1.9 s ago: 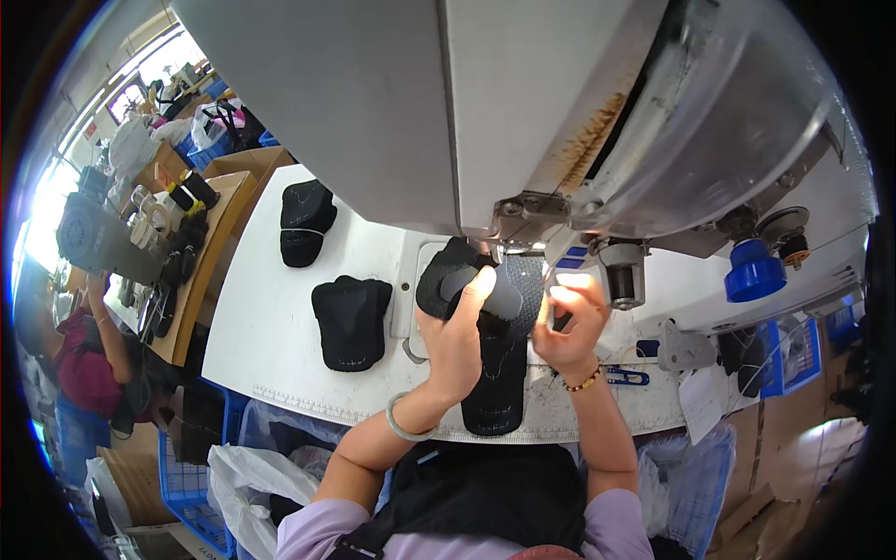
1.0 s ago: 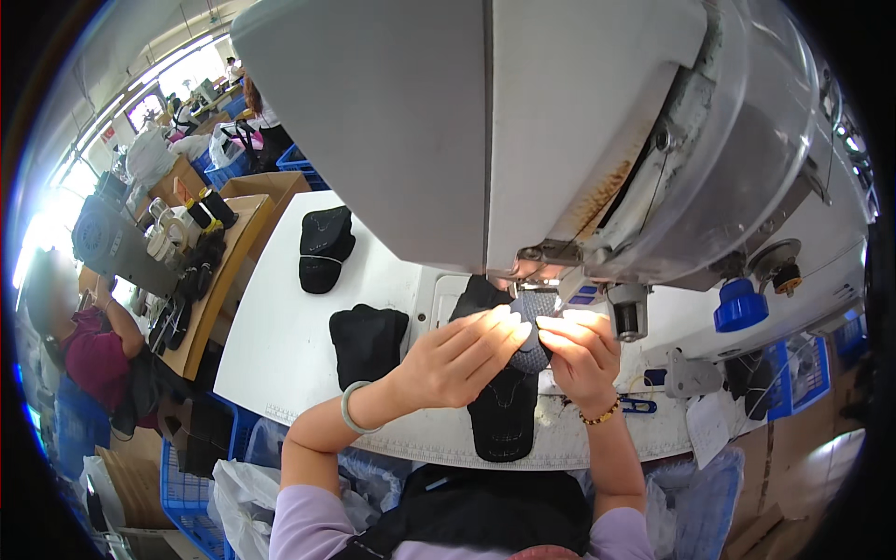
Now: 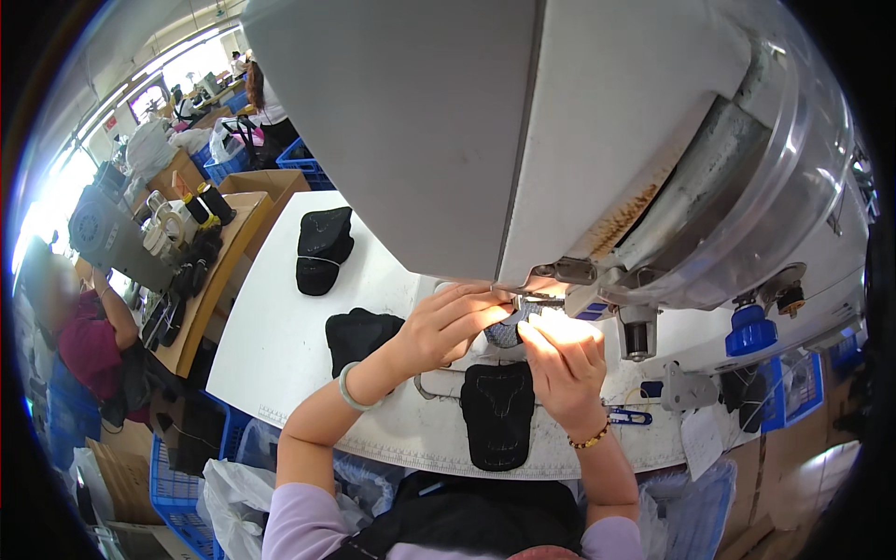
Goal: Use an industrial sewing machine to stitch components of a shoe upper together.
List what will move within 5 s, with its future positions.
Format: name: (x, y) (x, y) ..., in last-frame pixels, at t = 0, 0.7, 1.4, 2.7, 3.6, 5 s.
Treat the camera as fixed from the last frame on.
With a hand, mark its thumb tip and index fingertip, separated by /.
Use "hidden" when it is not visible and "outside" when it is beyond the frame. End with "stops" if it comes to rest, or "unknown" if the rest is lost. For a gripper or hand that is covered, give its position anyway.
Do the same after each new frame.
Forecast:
black mesh shoe tongue with patch: (504, 325) (512, 323) (519, 315) (522, 333) (509, 316) (484, 331)
left hand: (482, 321)/(504, 307) (480, 321)/(503, 309) (479, 340)/(495, 321) (488, 342)/(508, 314) (481, 318)/(492, 300) (485, 303)/(496, 302)
right hand: (528, 345)/(525, 332) (516, 348)/(524, 331) (535, 333)/(538, 318) (539, 354)/(544, 354) (530, 340)/(531, 320) (504, 354)/(491, 337)

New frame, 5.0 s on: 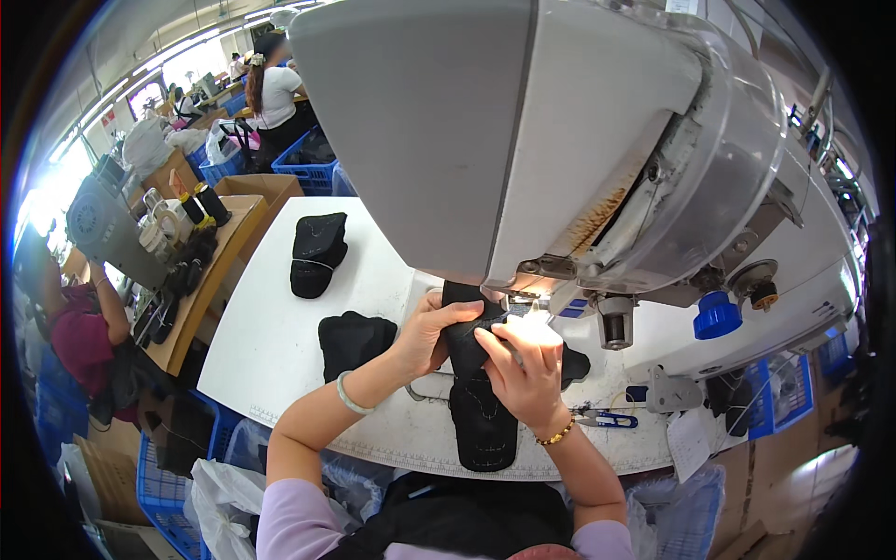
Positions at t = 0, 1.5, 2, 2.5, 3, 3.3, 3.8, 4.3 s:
black mesh shoe tongue with patch: (473, 332) (503, 342) (487, 333) (484, 320) (347, 346) stops
small black oval patch: (574, 364) (574, 364) (574, 364) (574, 364) (565, 359) (563, 357) (488, 400) (490, 400)
left hand: (475, 305)/(485, 305) (509, 328)/(503, 318) (478, 305)/(488, 301) (468, 285)/(477, 284) (331, 330)/(311, 309) (470, 403)/(469, 370) (470, 403)/(472, 370) (472, 397)/(467, 385)
right hand: (492, 355)/(480, 337) (549, 349)/(556, 344) (549, 346)/(531, 339) (617, 302)/(623, 289) (567, 371)/(579, 358) (566, 371)/(579, 357) (499, 410)/(508, 397) (498, 410)/(505, 398)

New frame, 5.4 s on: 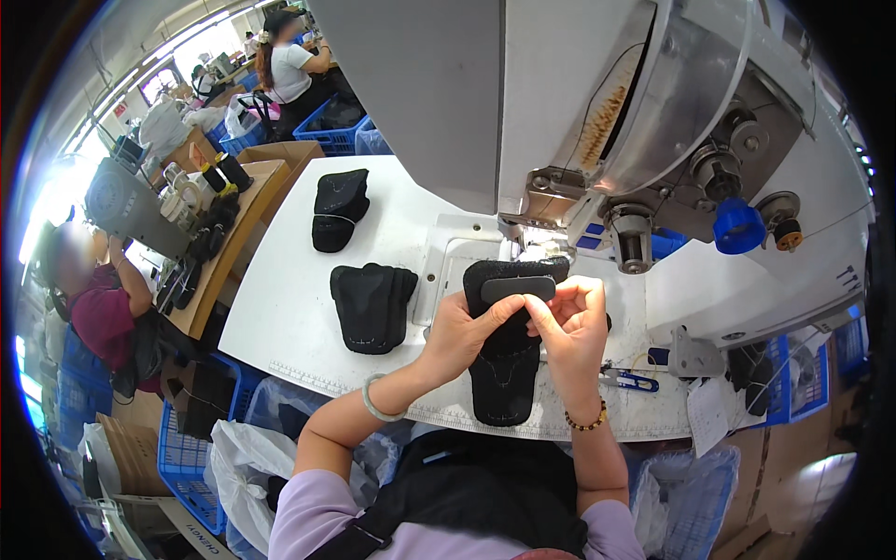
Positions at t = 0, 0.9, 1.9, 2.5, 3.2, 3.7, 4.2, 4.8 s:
black mesh shoe tongue: (507, 309) (495, 297) (512, 279) (510, 270) (514, 260) (514, 260) (513, 267) (500, 262)
small black oval patch: (518, 288) (492, 274) (518, 267) (511, 256) (511, 252) (486, 255) (485, 265) (499, 276)
left hand: (512, 297)/(522, 299) (481, 261)/(492, 262) (506, 253)/(509, 255) (507, 242)/(511, 234) (503, 243)/(510, 237) (500, 250)/(504, 242) (470, 269)/(480, 252) (504, 260)/(509, 251)
right hand: (530, 299)/(558, 290) (526, 312)/(504, 288) (535, 313)/(535, 290) (529, 309)/(522, 274) (568, 304)/(549, 277) (583, 293)/(568, 268) (574, 280)/(578, 285) (581, 280)/(600, 263)

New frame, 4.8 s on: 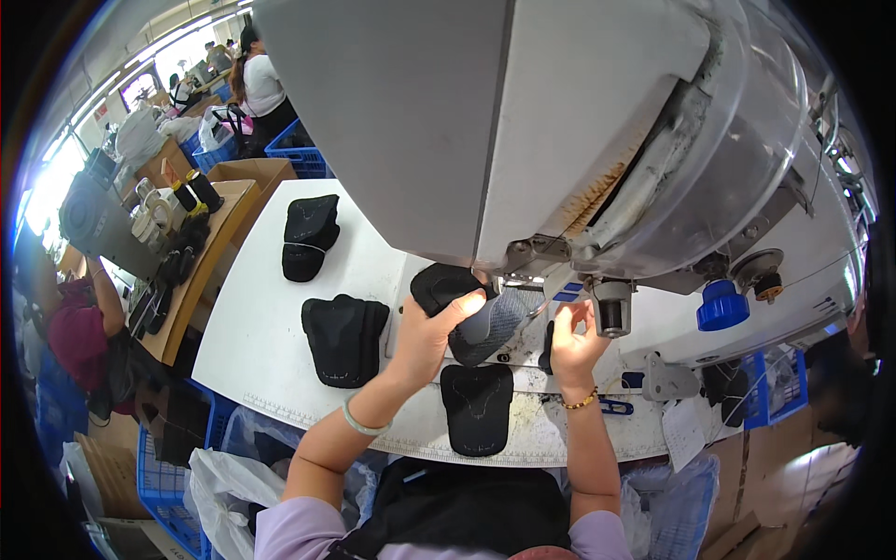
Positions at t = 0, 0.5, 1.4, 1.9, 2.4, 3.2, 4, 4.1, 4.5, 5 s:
black mesh shoe tongue: (476, 311) (481, 316) (478, 311) (470, 300) (468, 317) (490, 313) (499, 316) (502, 317) (498, 313) (488, 302)
small black oval patch: (473, 316) (476, 314) (480, 305) hidden hidden (494, 322) (507, 320) (506, 317) (501, 308) (491, 290)
left hand: (478, 298)/(482, 286) (481, 299)/(484, 294) (470, 329)/(489, 304) (444, 302)/(456, 298) (461, 314)/(472, 306) (472, 324)/(491, 310) (482, 323)/(498, 313) (483, 319)/(497, 310) (470, 315)/(496, 299) (465, 300)/(477, 288)
right hand: (554, 309)/(574, 293) (500, 343)/(524, 324) (508, 334)/(500, 325) (490, 334)/(490, 324) (483, 331)/(488, 332) (518, 332)/(518, 334) (529, 327)/(525, 323) (528, 330)/(522, 321) (524, 328)/(517, 316) (510, 327)/(507, 312)

